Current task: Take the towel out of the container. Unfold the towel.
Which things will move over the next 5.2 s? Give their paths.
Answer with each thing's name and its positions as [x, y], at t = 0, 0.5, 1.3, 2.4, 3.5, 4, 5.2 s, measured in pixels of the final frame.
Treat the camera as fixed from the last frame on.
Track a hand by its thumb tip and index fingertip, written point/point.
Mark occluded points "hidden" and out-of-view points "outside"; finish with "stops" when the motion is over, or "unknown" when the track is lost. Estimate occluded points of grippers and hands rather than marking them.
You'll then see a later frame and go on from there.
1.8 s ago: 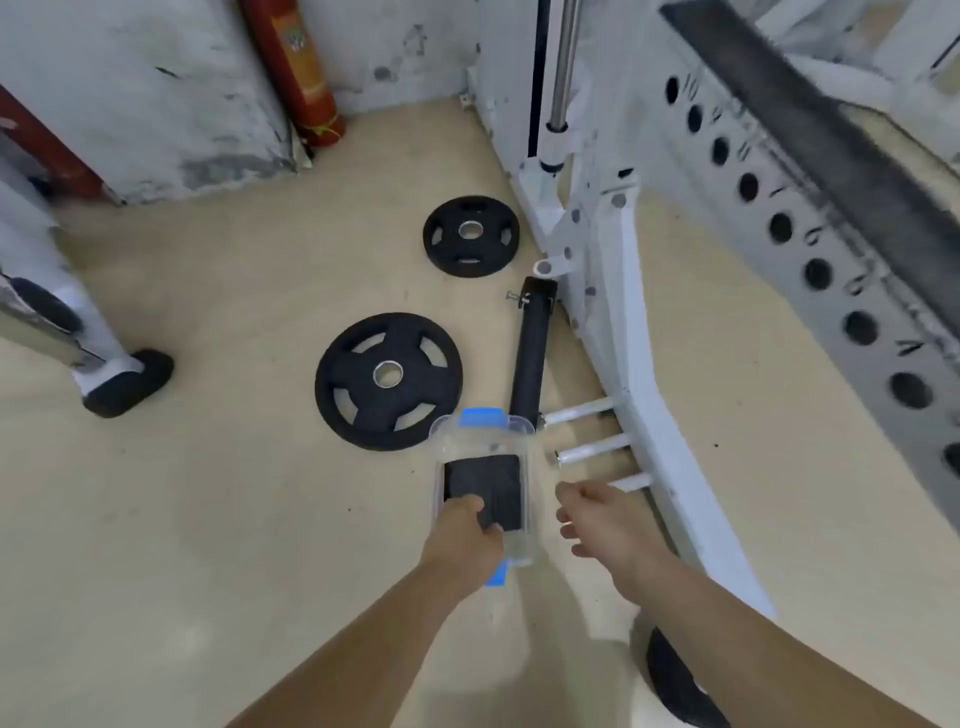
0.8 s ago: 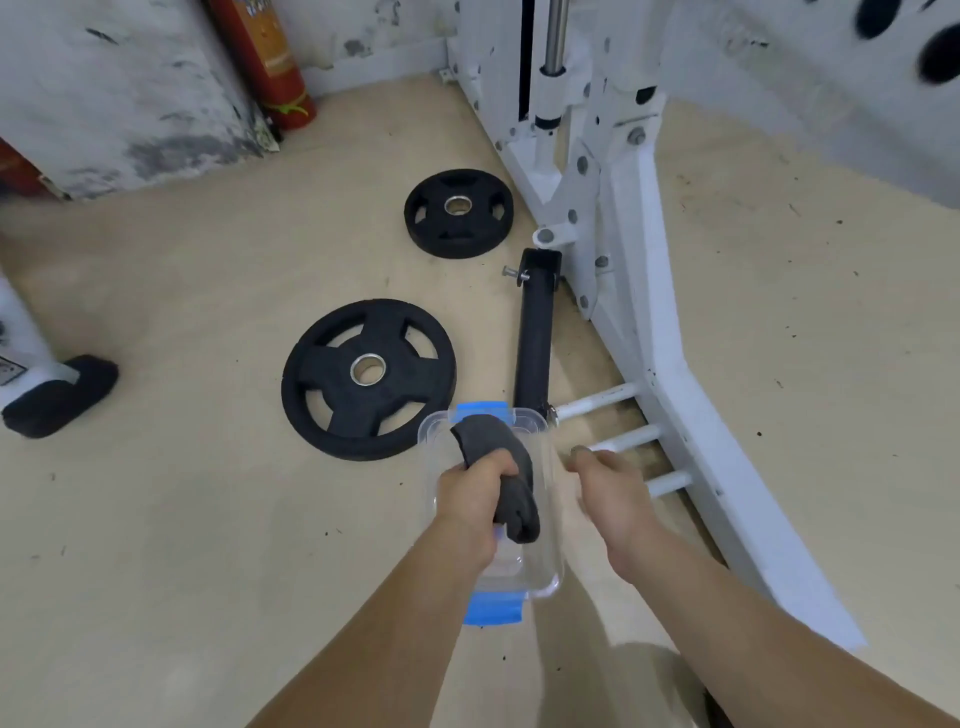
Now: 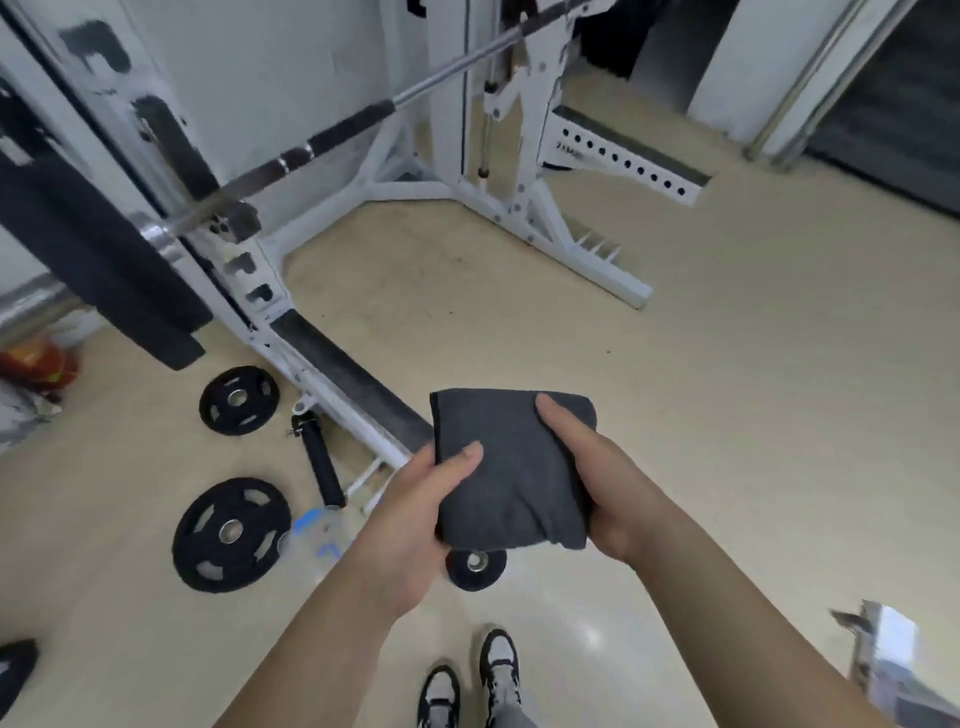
gray and green towel: [513, 468] outside outside outside outside outside outside
left hand: [479, 448]/[489, 431] outside outside outside outside unknown
right hand: [535, 397]/[509, 424] outside outside outside outside outside outside

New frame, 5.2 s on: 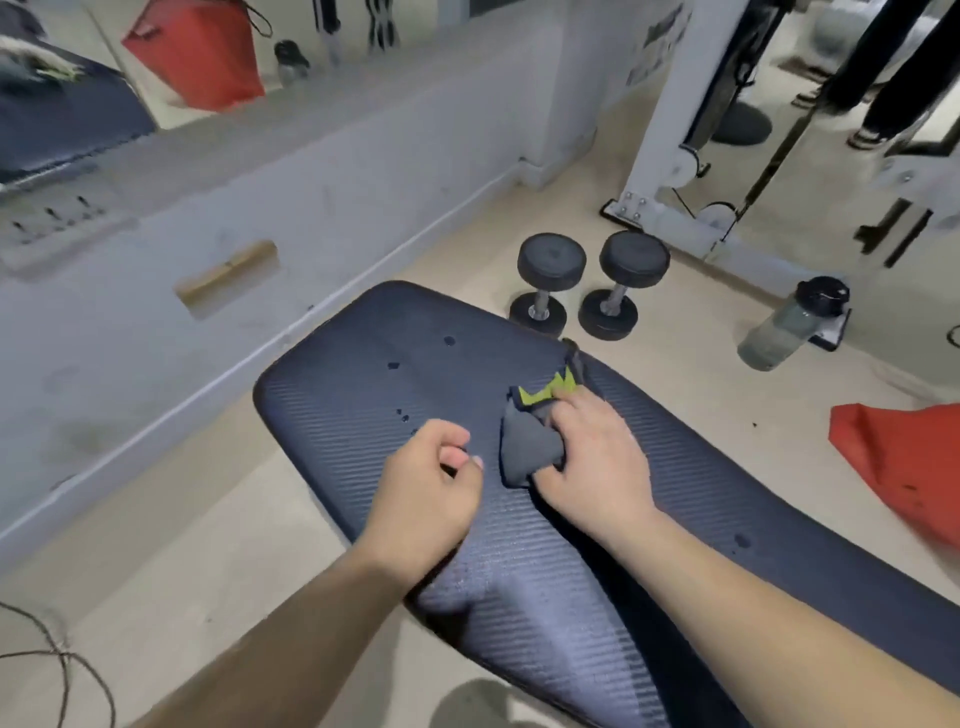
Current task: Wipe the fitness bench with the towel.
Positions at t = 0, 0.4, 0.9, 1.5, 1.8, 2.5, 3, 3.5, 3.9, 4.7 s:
gray and green towel: [540, 432] [502, 493] [475, 474] [404, 470] [398, 400] [430, 396] [389, 324] [321, 403] [288, 418] [323, 369]
left hand: [475, 458]/[471, 445] [442, 508]/[433, 500] [378, 523]/[370, 463] [340, 496]/[326, 432] [342, 502]/[326, 436] [345, 492]/[333, 429] [339, 496]/[286, 415] [310, 479]/[273, 415] [301, 490]/[301, 423] [299, 485]/[278, 415]
right hand: [549, 464]/[551, 444] [509, 540]/[495, 465] [481, 505]/[485, 417] [414, 501]/[408, 412] [385, 430]/[413, 364] [418, 427]/[449, 358] [377, 348]/[408, 301] [326, 430]/[321, 362] [289, 450]/[290, 382] [304, 392]/[335, 346]

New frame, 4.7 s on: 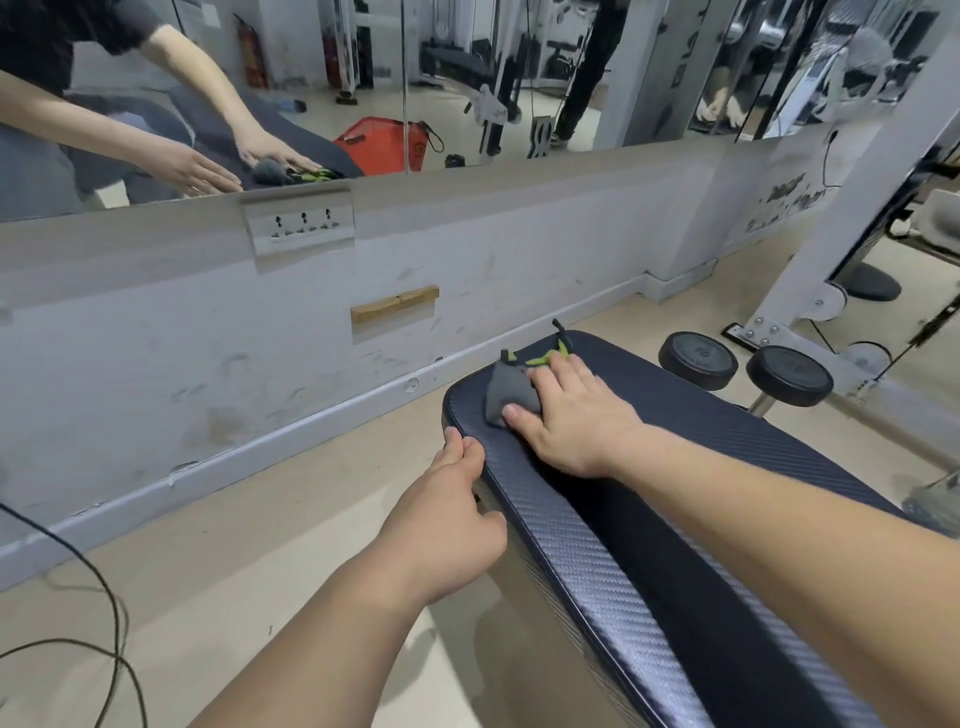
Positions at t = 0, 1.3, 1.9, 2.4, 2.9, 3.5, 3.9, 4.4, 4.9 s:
gray and green towel: [522, 390] [651, 407] [747, 634] [759, 547] [817, 508] outside outside outside [864, 564]
left hand: [495, 503]/[479, 423] [488, 494]/[487, 450] [696, 696]/[734, 566] [813, 595]/[735, 539] [887, 560]/[778, 499] outside/[898, 589] outside/[930, 622] outside/[910, 630] [899, 630]/[815, 566]
right hand: [507, 406]/[531, 373] [640, 426]/[669, 421] [893, 645]/[864, 599] outside outside outside outside outside outside

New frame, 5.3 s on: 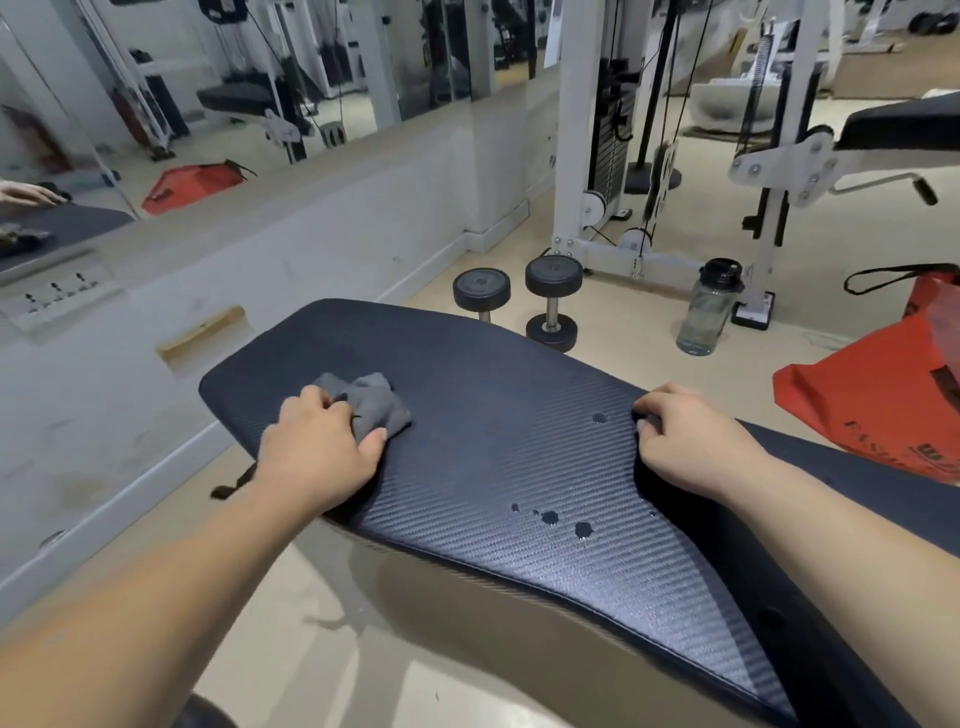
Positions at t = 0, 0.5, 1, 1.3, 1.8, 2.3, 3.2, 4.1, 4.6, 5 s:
gray and green towel: [362, 408] [402, 425] [507, 460] [510, 445] [586, 486] [545, 386] [581, 377] [689, 474] [656, 513] [568, 535]
left hand: [385, 429]/[344, 423] [425, 451]/[394, 407] [542, 492]/[511, 440] [543, 471]/[515, 435] [615, 514]/[588, 465] [555, 390]/[532, 382] [597, 385]/[587, 369] [704, 501]/[700, 457] [659, 535]/[669, 485] [581, 561]/[580, 513]
right hand: [644, 422]/[634, 427] [645, 425]/[631, 427] [663, 421]/[632, 417] [674, 424]/[641, 416] [678, 430]/[645, 419] [691, 418]/[663, 413] [713, 420]/[680, 414] [764, 449]/[739, 444] [756, 440]/[737, 449] [657, 440]/[656, 444]

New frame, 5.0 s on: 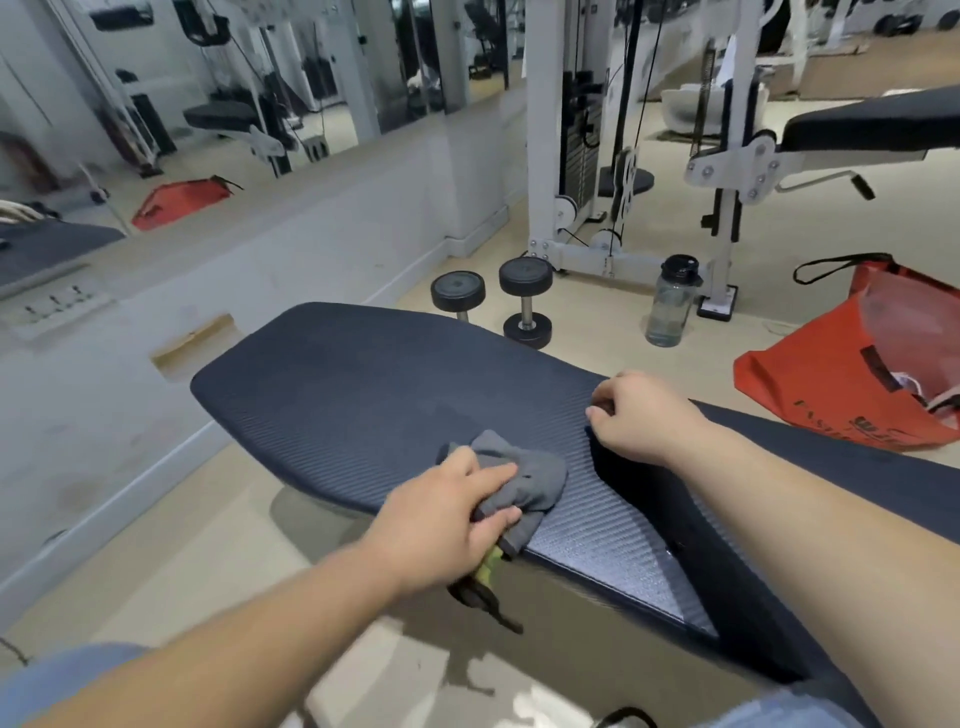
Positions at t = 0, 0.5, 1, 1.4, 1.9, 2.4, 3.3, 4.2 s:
gray and green towel: [507, 488] [516, 418] [607, 422] [616, 421] [717, 412] [701, 412] [720, 550] [808, 554]
left hand: [516, 507]/[519, 471] [523, 426]/[517, 405] [617, 439]/[603, 420] [612, 429]/[610, 409] [706, 412]/[736, 387] [693, 424]/[702, 397] [738, 578]/[734, 519] [814, 565]/[815, 524]
right hand: [588, 409]/[591, 414] [608, 393]/[619, 396] [748, 465]/[756, 433] [821, 466]/[802, 464] [881, 499]/[837, 476] [880, 511]/[838, 478] [849, 512]/[825, 520] [947, 517]/[883, 493]

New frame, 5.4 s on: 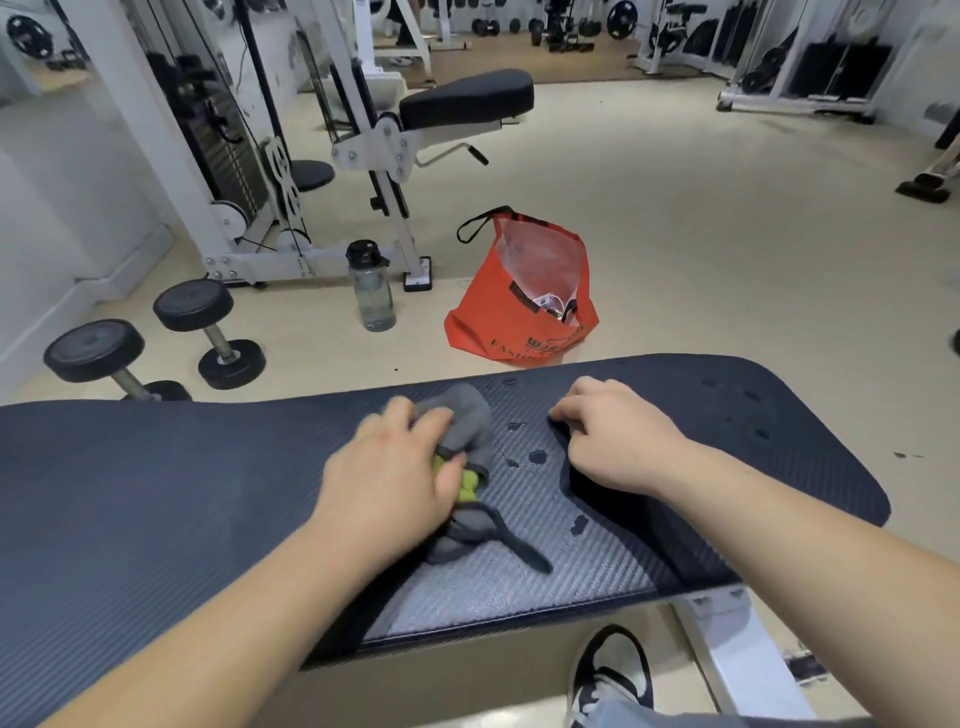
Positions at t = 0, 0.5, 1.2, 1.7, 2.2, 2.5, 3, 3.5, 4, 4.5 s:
gray and green towel: [454, 450] [421, 410] [501, 390] [555, 484] [490, 473] [567, 415] [552, 454] [571, 537] [576, 440] [599, 414]
left hand: [459, 457]/[445, 422] [435, 410]/[409, 395] [502, 392]/[500, 366] [565, 502]/[563, 451] [406, 490]/[436, 450] [415, 486]/[438, 470] [453, 485]/[478, 438] [575, 525]/[561, 441] [650, 470]/[624, 416] [646, 445]/[647, 388]
right hand: [581, 429]/[549, 423] [637, 404]/[604, 397] [627, 417]/[604, 415] [634, 413]/[598, 410] [471, 543]/[475, 453] [554, 439]/[578, 407] [542, 480]/[559, 436] [546, 551]/[531, 494] [753, 410]/[725, 399] [834, 437]/[792, 412]

